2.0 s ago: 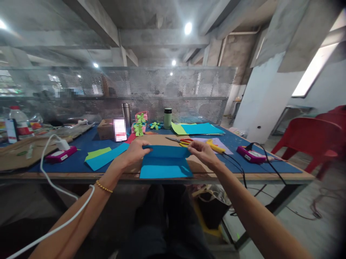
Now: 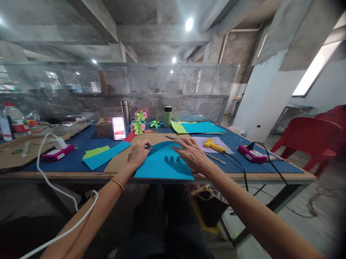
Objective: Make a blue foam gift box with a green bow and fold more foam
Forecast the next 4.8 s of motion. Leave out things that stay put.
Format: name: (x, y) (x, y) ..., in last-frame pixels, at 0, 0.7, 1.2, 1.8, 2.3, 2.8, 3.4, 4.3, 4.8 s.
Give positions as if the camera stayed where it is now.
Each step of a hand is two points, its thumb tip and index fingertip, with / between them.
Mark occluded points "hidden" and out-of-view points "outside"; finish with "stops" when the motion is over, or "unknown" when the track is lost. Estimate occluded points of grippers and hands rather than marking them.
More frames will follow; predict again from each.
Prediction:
left hand: (151, 147)/(152, 146) (150, 148)/(150, 150) (147, 149)/(149, 151) (148, 151)/(149, 152) (146, 155)/(147, 157) (144, 158)/(145, 160) (142, 156)/(146, 159) (140, 155)/(151, 157) (144, 158)/(154, 160)
right hand: (178, 154)/(172, 149) (175, 162)/(173, 148) (177, 156)/(176, 148) (176, 151)/(174, 151) (176, 157)/(176, 160) (176, 158)/(176, 161) (177, 158)/(176, 161) (187, 158)/(179, 158) (184, 159)/(183, 162)

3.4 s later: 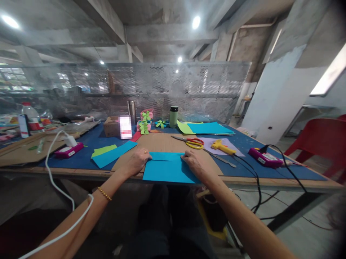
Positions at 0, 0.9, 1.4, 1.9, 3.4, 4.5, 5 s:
left hand: (149, 157)/(152, 159) (146, 156)/(157, 157) (151, 158)/(160, 161) (152, 158)/(161, 161) unknown
right hand: (184, 160)/(183, 162) (194, 159)/(186, 159) (192, 161)/(190, 164) (178, 159)/(185, 158) (180, 157)/(185, 155) (192, 163)/(187, 162) (193, 161)/(186, 159)

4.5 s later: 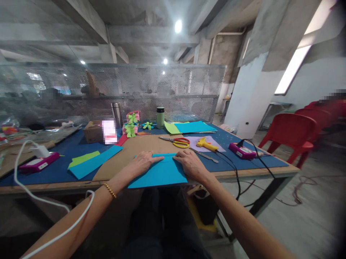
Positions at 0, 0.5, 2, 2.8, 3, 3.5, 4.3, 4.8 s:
left hand: (153, 159)/(163, 157) (152, 159)/(163, 157) (138, 158)/(145, 158) (153, 158)/(151, 157) (153, 158)/(156, 155) (151, 159)/(158, 155) (151, 158)/(160, 154) (153, 157)/(160, 153)
right hand: (179, 162)/(174, 162) (179, 160)/(173, 159) (169, 160)/(162, 162) (169, 160)/(164, 162) (166, 160)/(162, 160) (165, 159)/(163, 162) (176, 152)/(175, 153) (160, 162)/(160, 155)

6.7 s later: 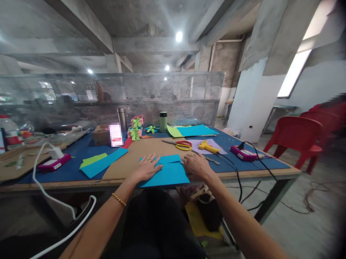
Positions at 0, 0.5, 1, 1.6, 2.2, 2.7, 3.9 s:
blue foam sheet: (163, 170) (159, 172) (156, 172) (161, 178) (164, 190) (165, 184) (166, 171)
left hand: (162, 165)/(159, 157) (159, 166)/(155, 157) (145, 169)/(143, 161) (138, 185)/(140, 192) (147, 175)/(149, 180) (142, 169)/(145, 174) (147, 169)/(148, 166)
right hand: (182, 158)/(182, 159) (163, 164)/(161, 159) (163, 163)/(161, 158) (167, 168)/(162, 162) (183, 173)/(176, 165) (195, 180)/(188, 174) (186, 173)/(195, 175)

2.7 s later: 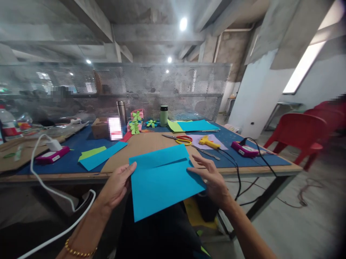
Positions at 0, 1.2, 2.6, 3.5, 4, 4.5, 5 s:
blue foam sheet: (165, 178) (165, 166) (158, 148) stops
left hand: (141, 164)/(144, 168) (146, 164)/(148, 161) (147, 150)/(142, 147) stops
right hand: (195, 175)/(188, 169) (186, 168)/(196, 171) (175, 149)/(178, 153) stops

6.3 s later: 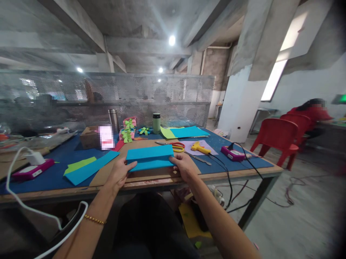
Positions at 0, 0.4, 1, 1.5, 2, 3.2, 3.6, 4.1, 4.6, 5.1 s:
left hand: (140, 161)/(137, 156) (141, 163)/(136, 155) (136, 165)/(133, 156) (134, 165)/(134, 148) (139, 170)/(151, 165) (140, 171)/(150, 165) (142, 173)/(150, 163) (153, 177)/(156, 168) (125, 182)/(132, 171) (150, 188)/(158, 171)
right hand: (169, 157)/(172, 162) (169, 159)/(172, 163) (169, 161)/(172, 165) (168, 162)/(170, 164) (170, 160)/(171, 156) (161, 170)/(164, 156) (151, 180)/(156, 164) (153, 186)/(155, 164) stops

